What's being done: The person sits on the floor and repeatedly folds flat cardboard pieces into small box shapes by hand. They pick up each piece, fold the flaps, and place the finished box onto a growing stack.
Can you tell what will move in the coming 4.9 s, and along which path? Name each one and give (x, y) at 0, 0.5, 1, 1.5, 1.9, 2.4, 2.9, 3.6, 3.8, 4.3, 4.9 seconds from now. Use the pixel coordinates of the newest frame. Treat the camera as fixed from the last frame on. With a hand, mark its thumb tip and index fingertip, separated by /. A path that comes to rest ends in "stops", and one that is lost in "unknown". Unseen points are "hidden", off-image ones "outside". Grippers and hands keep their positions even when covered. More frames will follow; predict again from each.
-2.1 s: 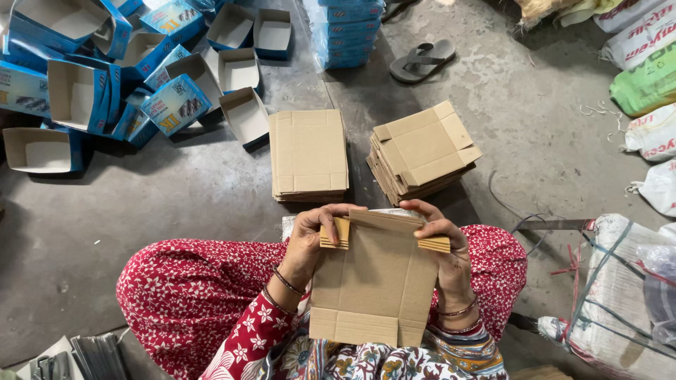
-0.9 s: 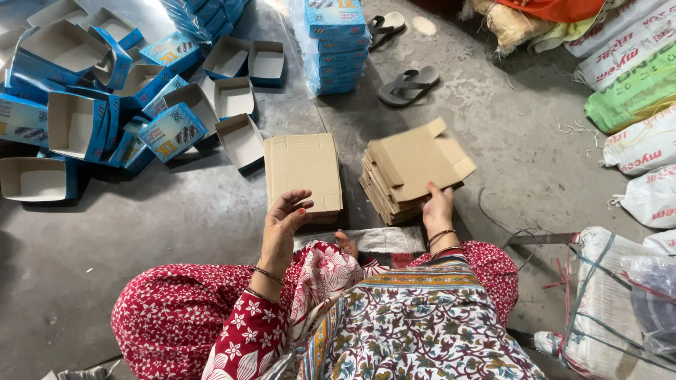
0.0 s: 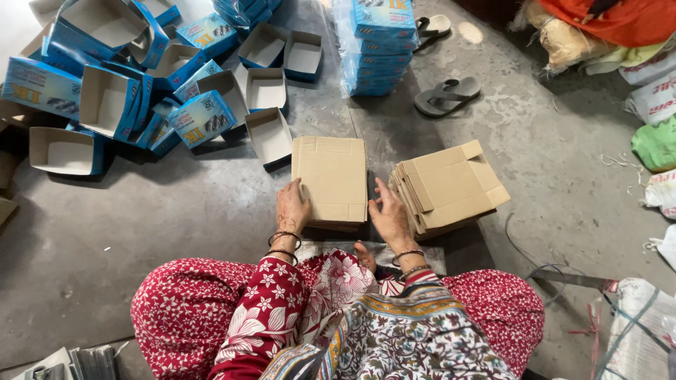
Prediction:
flat brown cardboard box blanks: (331, 179) (334, 180) (385, 193) (409, 225) (392, 324) (385, 337) (375, 327) (384, 321) (385, 331) (397, 222) (381, 289)
left hand: (307, 195)/(299, 173) (318, 196)/(298, 173) (350, 228)/(344, 190) (356, 236)/(345, 195) (342, 245)/(349, 211) (349, 247)/(352, 226) (349, 236)/(351, 216) (351, 245)/(347, 235) (345, 239)/(346, 237) (363, 271)/(364, 239) (348, 245)/(347, 231)
right hand: (371, 200)/(380, 176) (362, 205)/(376, 172) (409, 193)/(409, 180) (421, 228)/(440, 202) (425, 280)/(432, 224) (425, 257)/(424, 232) (414, 275)/(419, 271) (421, 271)/(420, 245) (426, 291)/(423, 277) (445, 240)/(448, 223) (463, 272)/(445, 240)

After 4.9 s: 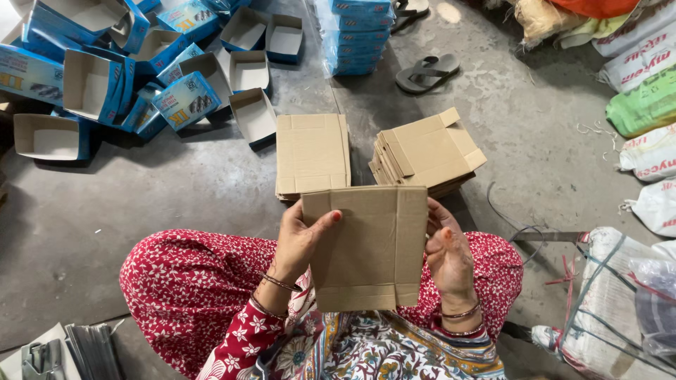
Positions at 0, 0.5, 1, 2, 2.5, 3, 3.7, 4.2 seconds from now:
flat brown cardboard box blanks: (365, 248) (372, 267) (374, 269) (367, 253) (447, 146) (433, 152) stops
left hand: (335, 214)/(334, 202) (340, 215)/(338, 195) (337, 214)/(338, 209) (328, 200)/(328, 188) (306, 191)/(309, 182) (304, 184)/(305, 174) (294, 184)/(282, 161) (296, 186)/(287, 164)
right hand: (446, 234)/(428, 206) (414, 232)/(416, 233) (412, 232)/(411, 206) (406, 229)/(403, 203) (474, 171)/(480, 158) (444, 173)/(486, 168) (341, 183)/(346, 156) (342, 184)/(352, 160)

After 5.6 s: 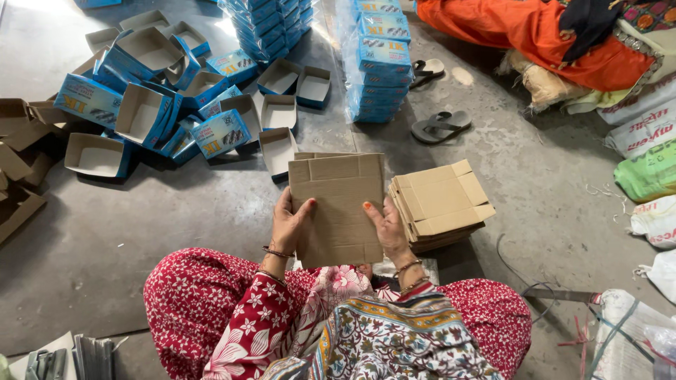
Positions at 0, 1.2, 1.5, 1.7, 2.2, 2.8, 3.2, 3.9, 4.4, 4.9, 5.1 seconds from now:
flat brown cardboard box blanks: (338, 209) (393, 268) (377, 294) (380, 310) (379, 317) (379, 227) (379, 290) (377, 314) (401, 246) (448, 195) (446, 197)
left hand: (314, 202)/(308, 186) (352, 267)/(346, 226) (346, 249)/(343, 238) (352, 251)/(354, 242) (350, 270)/(339, 279) (348, 251)/(339, 228) (345, 248)/(348, 237) (353, 263)/(341, 268) (318, 221)/(326, 211) (320, 226)/(324, 219) (323, 211)/(326, 202)
right hand: (365, 204)/(361, 196) (405, 274)/(414, 258) (414, 283)/(419, 251) (424, 282)/(425, 251) (422, 270)/(426, 271) (395, 284)/(392, 271) (447, 277)/(430, 249) (415, 268)/(420, 264) (440, 256)/(432, 246) (450, 219)/(475, 217) (451, 222)/(492, 225)

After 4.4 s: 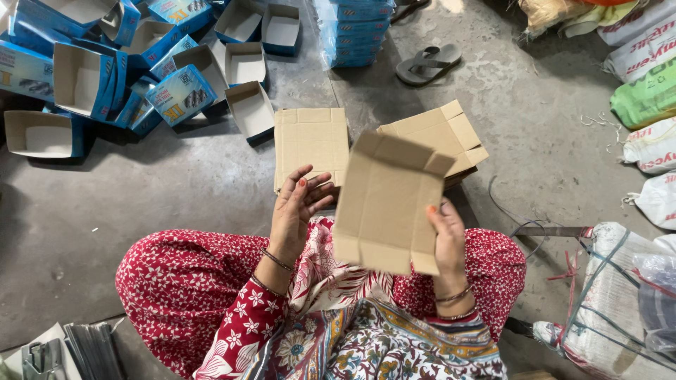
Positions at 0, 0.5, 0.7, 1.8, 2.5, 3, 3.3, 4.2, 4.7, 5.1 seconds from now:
flat brown cardboard box blanks: (391, 203) (440, 140) stops
flat brown cardboard box blanks: (311, 146) (311, 146) (311, 146) (315, 154) (317, 139) (324, 150) (384, 163) (377, 245) (376, 253) (399, 171)
left hand: (303, 183)/(311, 171) (306, 186)/(311, 179) (308, 170)/(310, 161) (302, 177)/(288, 157) (296, 158)/(288, 144) (311, 168)/(307, 156) (356, 202)/(358, 165) (355, 191)/(361, 184) (345, 208)/(336, 212) (331, 191)/(323, 151)
right hand: (432, 206)/(423, 196) (441, 165)/(467, 160) (442, 168)/(484, 167) (347, 185)/(359, 153) (351, 175)/(361, 144) (346, 168)/(349, 160) (400, 148)/(405, 138) (432, 208)/(439, 189) (427, 196)/(428, 188) (453, 189)/(451, 174)

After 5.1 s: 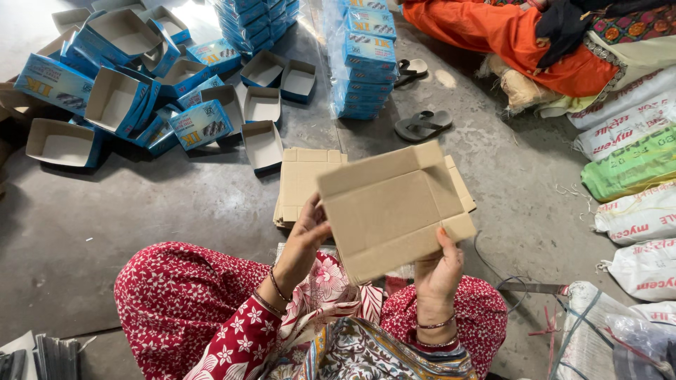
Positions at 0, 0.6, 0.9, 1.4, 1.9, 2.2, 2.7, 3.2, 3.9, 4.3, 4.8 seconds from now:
flat brown cardboard box blanks: (395, 211) (373, 275) (367, 290) (374, 294) (374, 304) (361, 272) (436, 187) (428, 195) (429, 189) stops
flat brown cardboard box blanks: (303, 183) (303, 183) (303, 183) (303, 183) (303, 183) (303, 183) (303, 183) (303, 183) (303, 183) (315, 188) (324, 195)
left hand: (329, 225)/(325, 189) (343, 235)/(345, 232) (343, 240)/(344, 216) (346, 244)/(349, 235) (342, 255)/(346, 256) (332, 230)/(332, 221) (310, 216)/(313, 206) (302, 207)/(305, 198) (293, 213)/(290, 190) (301, 212)/(293, 190) (303, 202)/(299, 185)
right hand: (442, 237)/(440, 223) (444, 263)/(424, 239) (419, 265)/(421, 258) (413, 268)/(417, 240) (422, 268)/(420, 264) (399, 265)/(394, 246) (449, 212)/(454, 204) (432, 220)/(470, 215) (339, 217)/(345, 192) (344, 221)/(355, 193) (347, 204)/(349, 193)

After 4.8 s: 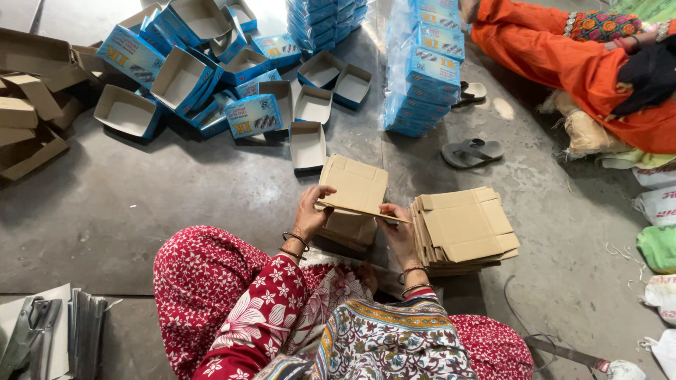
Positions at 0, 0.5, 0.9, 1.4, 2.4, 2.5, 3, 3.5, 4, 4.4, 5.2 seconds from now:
flat brown cardboard box blanks: (362, 211) (412, 224) (430, 268) (413, 363) (386, 334) (388, 332) (397, 244) (400, 329) (395, 326) (392, 328) (480, 227)
left hand: (334, 207)/(333, 189) (365, 240)/(377, 211) (372, 246)/(377, 210) (380, 259)/(388, 241) (372, 257)/(365, 255) (371, 250)/(372, 239) (351, 230)/(350, 223) (373, 262)/(376, 257) (365, 260)/(367, 256) (360, 242)/(370, 248) (341, 208)/(348, 209)
right hand: (377, 218)/(381, 207) (420, 219)/(425, 208) (427, 268)/(440, 252) (442, 304)/(455, 263) (428, 283)/(429, 274) (432, 280)/(432, 268) (382, 315)/(389, 289) (437, 301)/(440, 293) (430, 290)/(433, 285) (432, 308)/(433, 317) (467, 253)/(483, 249)

